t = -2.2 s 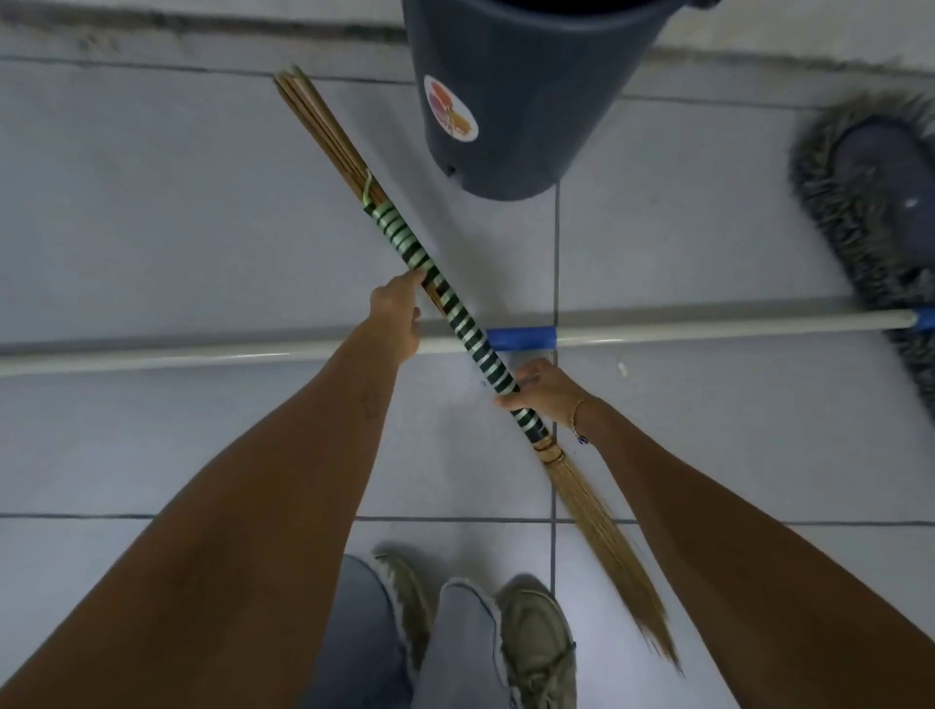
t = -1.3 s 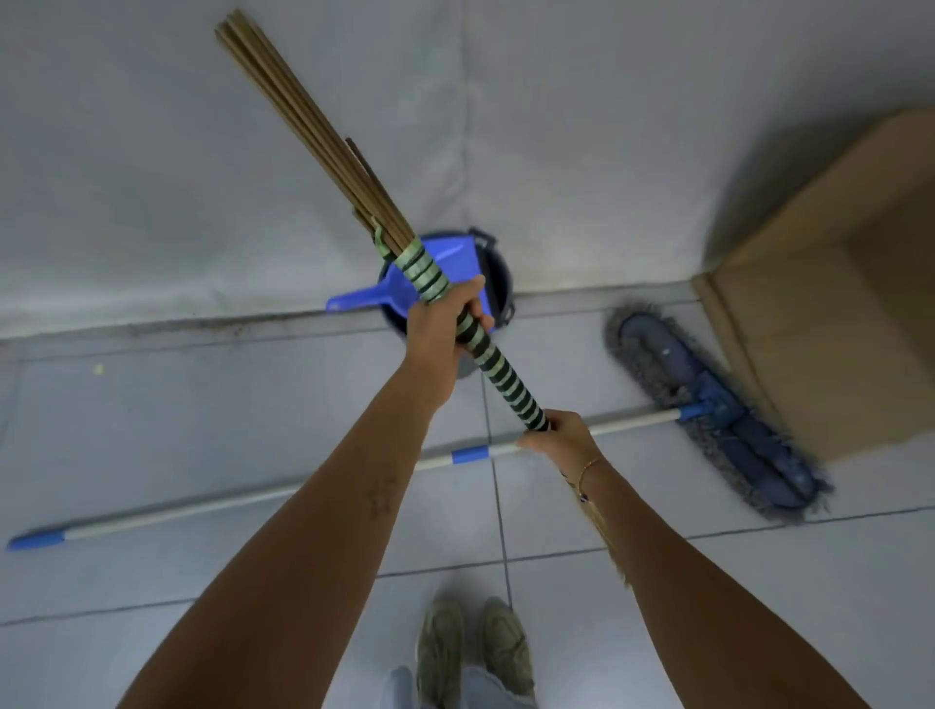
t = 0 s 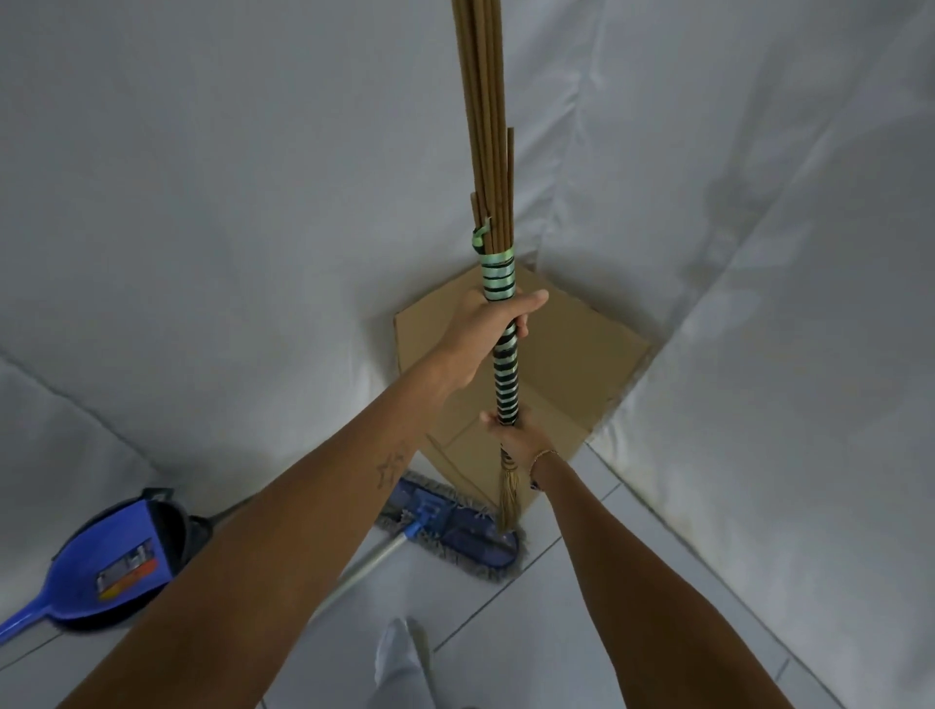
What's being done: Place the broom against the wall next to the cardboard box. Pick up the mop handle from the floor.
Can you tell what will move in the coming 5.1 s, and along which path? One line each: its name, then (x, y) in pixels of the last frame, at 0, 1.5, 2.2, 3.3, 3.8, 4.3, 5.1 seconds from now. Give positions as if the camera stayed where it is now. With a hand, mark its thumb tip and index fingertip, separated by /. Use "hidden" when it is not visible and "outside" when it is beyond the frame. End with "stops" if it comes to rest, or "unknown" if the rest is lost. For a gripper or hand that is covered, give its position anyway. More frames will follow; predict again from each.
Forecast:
straw broom with green and black striped wrap: (505, 380) (505, 261) (499, 286) stops
left hand: (542, 298)/(521, 323) (519, 201)/(516, 214) (510, 237)/(506, 247) (482, 297)/(459, 289) (398, 575)/(345, 576) outside outside
right hand: (483, 418)/(494, 424) (496, 278)/(504, 276) (492, 300)/(497, 299) (505, 297)/(490, 293) (432, 485)/(407, 468) (279, 673)/(237, 662) outside/(106, 706)

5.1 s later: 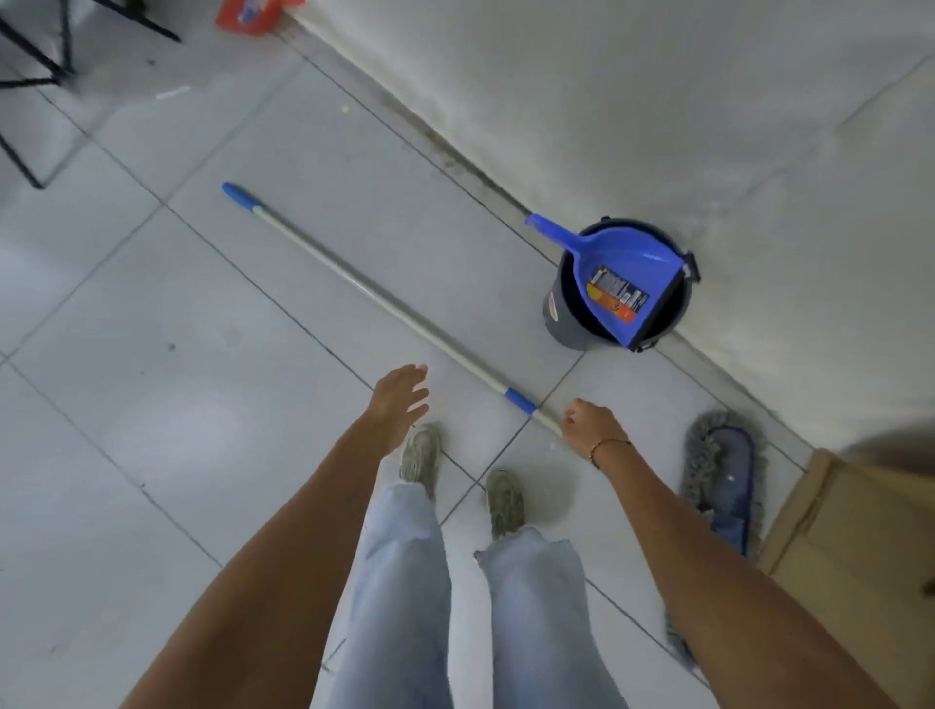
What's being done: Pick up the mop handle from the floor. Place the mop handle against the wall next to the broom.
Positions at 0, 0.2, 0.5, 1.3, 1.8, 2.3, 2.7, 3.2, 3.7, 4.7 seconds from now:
blue flat dust mop with long white handle: (520, 401) (520, 401) (520, 400) (608, 415) outside outside outside outside outside outside
left hand: (420, 377)/(429, 373) (438, 349)/(444, 347) (460, 349)/(449, 353) (525, 281)/(523, 298) outside unknown
right hand: (569, 418)/(570, 422) (551, 401)/(554, 406) (526, 418)/(537, 405) (595, 424)/(605, 428) (881, 557)/(878, 551) outside outside outside outside outside

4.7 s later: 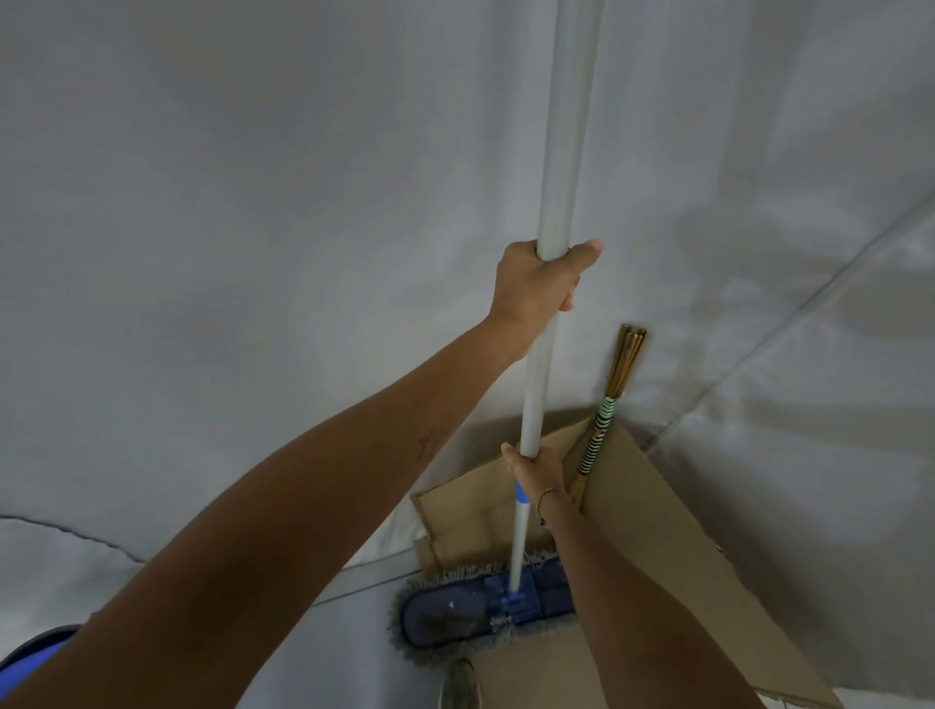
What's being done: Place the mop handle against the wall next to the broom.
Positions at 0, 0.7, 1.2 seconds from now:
left hand: (594, 247)/(569, 280) (576, 265)/(562, 290) (462, 361)/(449, 345)
right hand: (502, 447)/(511, 464) (496, 444)/(507, 453) (513, 474)/(547, 438)

